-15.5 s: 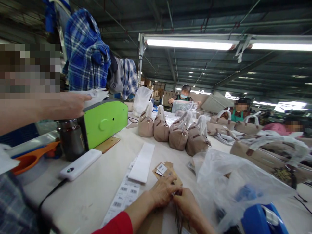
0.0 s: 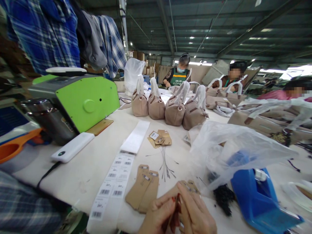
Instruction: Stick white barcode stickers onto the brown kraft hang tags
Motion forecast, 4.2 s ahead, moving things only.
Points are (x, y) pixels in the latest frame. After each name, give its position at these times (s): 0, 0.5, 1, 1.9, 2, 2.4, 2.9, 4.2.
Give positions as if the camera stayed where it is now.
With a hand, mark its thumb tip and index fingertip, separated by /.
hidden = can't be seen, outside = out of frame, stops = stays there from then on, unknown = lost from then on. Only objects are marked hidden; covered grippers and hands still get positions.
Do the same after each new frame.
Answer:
brown kraft hang tag with string: (175, 215) (178, 210) (179, 204) (167, 138) (166, 138) stops
left hand: (175, 198)/(183, 205) (180, 210)/(184, 194) (175, 207)/(181, 198) (166, 137)/(164, 137) (166, 139)/(164, 137) (164, 140)/(162, 137) (177, 198)/(179, 196) (217, 209)/(229, 195)

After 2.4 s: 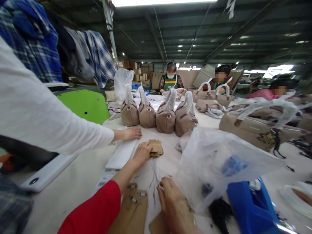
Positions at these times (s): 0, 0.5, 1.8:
left hand: (153, 152)/(152, 149) (167, 225)/(170, 222) (215, 229)/(225, 211)
right hand: (164, 186)/(160, 190) outside outside

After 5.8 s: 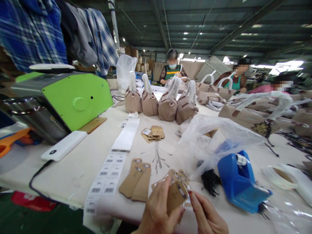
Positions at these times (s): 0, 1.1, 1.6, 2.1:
brown kraft hang tag: (175, 196) (133, 184) (135, 182) (129, 182)
strip of white barcode stickers: (110, 172) (110, 172) (110, 172) (111, 179)
left hand: (173, 206)/(169, 178) (131, 188)/(131, 179) (135, 196)/(136, 180) (87, 223)/(85, 213)

